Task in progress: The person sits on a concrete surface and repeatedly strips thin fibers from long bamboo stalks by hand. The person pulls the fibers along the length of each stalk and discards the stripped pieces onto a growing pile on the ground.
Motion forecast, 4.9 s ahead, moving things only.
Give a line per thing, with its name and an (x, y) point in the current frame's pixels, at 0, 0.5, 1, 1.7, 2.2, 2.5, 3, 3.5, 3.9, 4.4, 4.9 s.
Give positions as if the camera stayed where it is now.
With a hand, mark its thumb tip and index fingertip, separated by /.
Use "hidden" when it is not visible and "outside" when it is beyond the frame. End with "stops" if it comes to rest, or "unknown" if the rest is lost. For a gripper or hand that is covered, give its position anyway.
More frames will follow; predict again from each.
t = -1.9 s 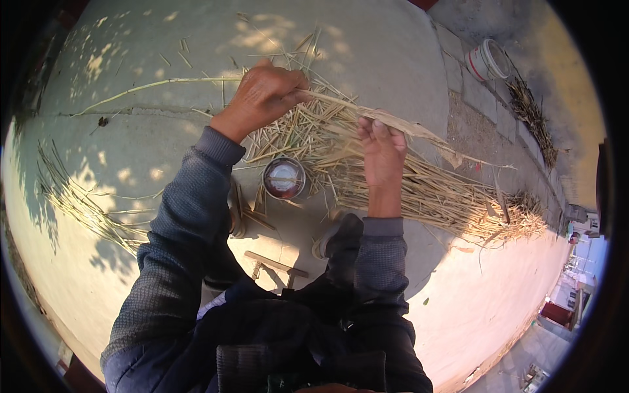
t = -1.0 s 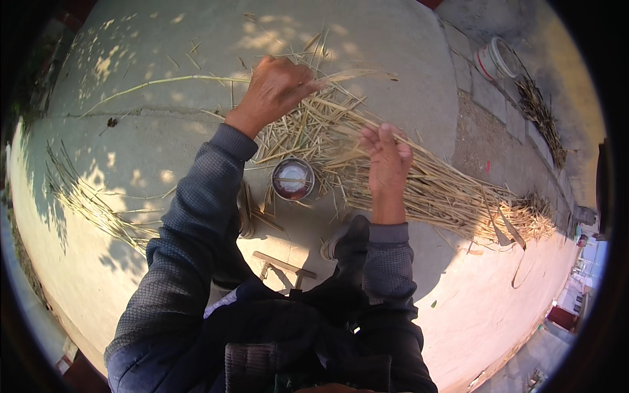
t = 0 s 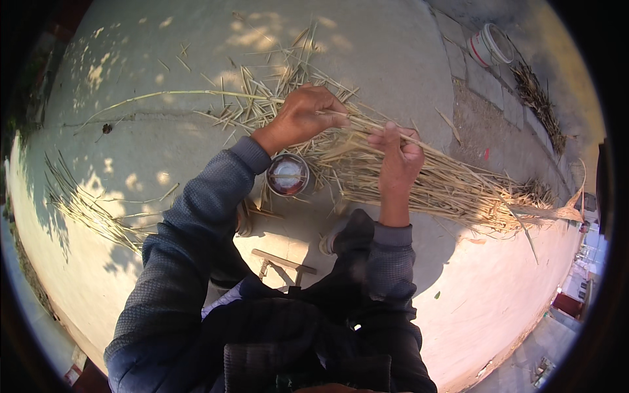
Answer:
long thin bamboo stalk: (329, 112) (324, 98) (327, 108) (335, 115) (335, 108) (332, 103) (329, 98) (331, 111) (326, 113) (327, 116) (330, 109)
left hand: (346, 122)/(340, 118) (299, 98)/(291, 89) (330, 117)/(324, 107) (331, 121)/(325, 117) (323, 113)/(312, 108) (316, 105)/(303, 102) (312, 100)/(301, 99) (321, 112)/(307, 115) (312, 112)/(296, 122) (320, 121)/(314, 126) (322, 114)/(318, 118)
right hand: (389, 122)/(390, 128) (420, 128)/(415, 129) (348, 115)/(342, 110) (346, 118)/(343, 112) (361, 114)/(354, 105) (357, 113)/(350, 104) (363, 113)/(356, 105) (351, 114)/(349, 107) (346, 124)/(346, 114) (353, 112)/(352, 110) (355, 118)/(359, 119)

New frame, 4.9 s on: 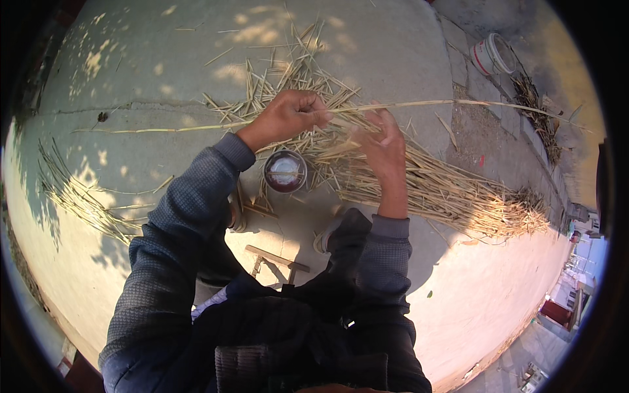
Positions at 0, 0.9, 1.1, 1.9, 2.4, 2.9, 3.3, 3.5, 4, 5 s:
long thin bamboo stalk: (336, 110) (331, 108) (324, 115) (326, 123) (327, 123) (329, 126) (324, 129) (327, 123) (327, 116) (331, 119)
left hand: (329, 115)/(324, 118) (320, 109)/(313, 116) (306, 119)/(296, 124) (317, 97)/(310, 102) (330, 132)/(321, 129) (343, 129)/(334, 129) (306, 89)/(300, 92) (312, 129)/(307, 127) (310, 120)/(301, 121) (323, 124)/(311, 126)
right hand: (361, 121)/(364, 121) (348, 128)/(351, 118) (394, 112)/(390, 109) (374, 110)/(367, 117) (377, 111)/(367, 116) (364, 119)/(354, 117) (376, 119)/(368, 119) (385, 113)/(377, 112) (378, 125)/(369, 118) (355, 127)/(354, 124)

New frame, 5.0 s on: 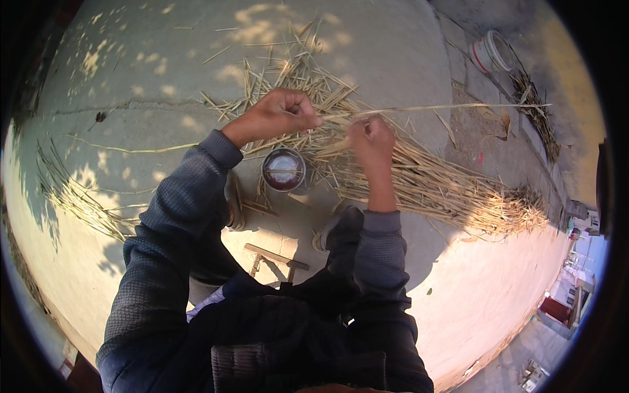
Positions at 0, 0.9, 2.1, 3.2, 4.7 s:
left hand: (321, 121)/(309, 123) (332, 108)/(328, 110) (319, 115)/(314, 119) (317, 116)/(302, 126) (341, 135)/(337, 125)
right hand: (353, 124)/(352, 121) (365, 108)/(359, 113) (358, 113)/(352, 116) (367, 112)/(361, 107) (373, 108)/(362, 109)

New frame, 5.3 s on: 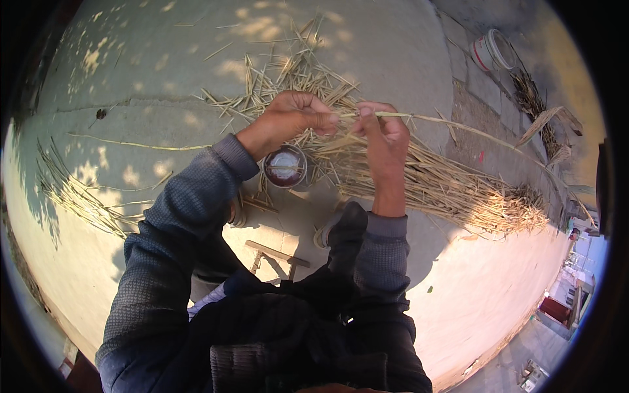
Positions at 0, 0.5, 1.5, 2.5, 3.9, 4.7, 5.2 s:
long thin bamboo stalk: (339, 116) (334, 116) (309, 114) (302, 106) (307, 110) (306, 108) (296, 118)
left hand: (333, 117)/(329, 119) (328, 128)/(322, 112) (315, 125)/(307, 121) (313, 111)/(312, 106) (329, 112)/(326, 98) (323, 117)/(320, 118) (275, 58)/(273, 66)
right hand: (365, 108)/(360, 107) (359, 109)/(354, 110) (386, 105)/(382, 109) (389, 112)/(384, 108) (354, 101)/(349, 108) (368, 109)/(351, 107) (367, 117)/(352, 115)

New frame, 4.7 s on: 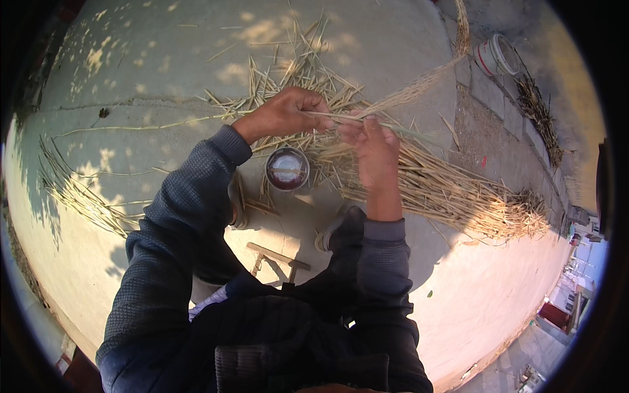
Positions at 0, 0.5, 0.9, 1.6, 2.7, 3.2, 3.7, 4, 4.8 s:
long thin bamboo stalk: (310, 113) (300, 123) (288, 114) (295, 118) (303, 118) (296, 133) (219, 134) (209, 137) (99, 219)
left hand: (327, 123)/(323, 123) (279, 62)/(276, 70) (288, 93)/(281, 90) (287, 75)/(279, 82) (323, 122)/(314, 126) (314, 134)/(303, 131) (286, 135)/(283, 132) (261, 138)/(256, 129) (104, 222)/(104, 223)
right hand: (371, 116)/(355, 113) (371, 123)/(355, 121) (382, 119)/(367, 115) (370, 118)/(361, 118) (349, 118)/(357, 115) (343, 129)/(350, 124) (308, 125)/(305, 118) (303, 113)/(304, 108) (312, 166)/(316, 150)

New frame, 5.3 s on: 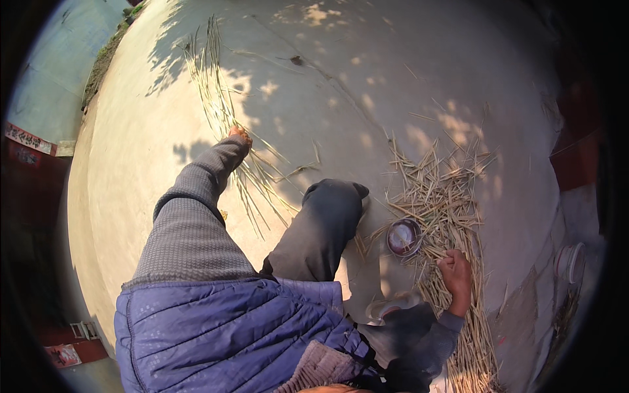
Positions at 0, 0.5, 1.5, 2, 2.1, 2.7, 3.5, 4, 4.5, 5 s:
long thin bamboo stalk: hidden hidden hidden hidden hidden (465, 310) (502, 267) (481, 233) stops
left hand: (250, 152)/(246, 146) (371, 159)/(373, 150) (387, 237)/(390, 237) (417, 226)/(427, 223) (416, 222)/(426, 220) (378, 239)/(380, 238) (492, 266)/(500, 260) (463, 204)/(470, 194) (471, 226)/(470, 214) (481, 236)/(481, 224)
right hand: (441, 261)/(448, 252) (472, 302)/(475, 299) (425, 320)/(423, 320) (438, 321)/(436, 321) (440, 321)/(438, 321) (464, 309)/(461, 315) (505, 276)/(504, 274) (500, 273)/(498, 270) (501, 259)/(501, 255) (493, 245)/(492, 240)

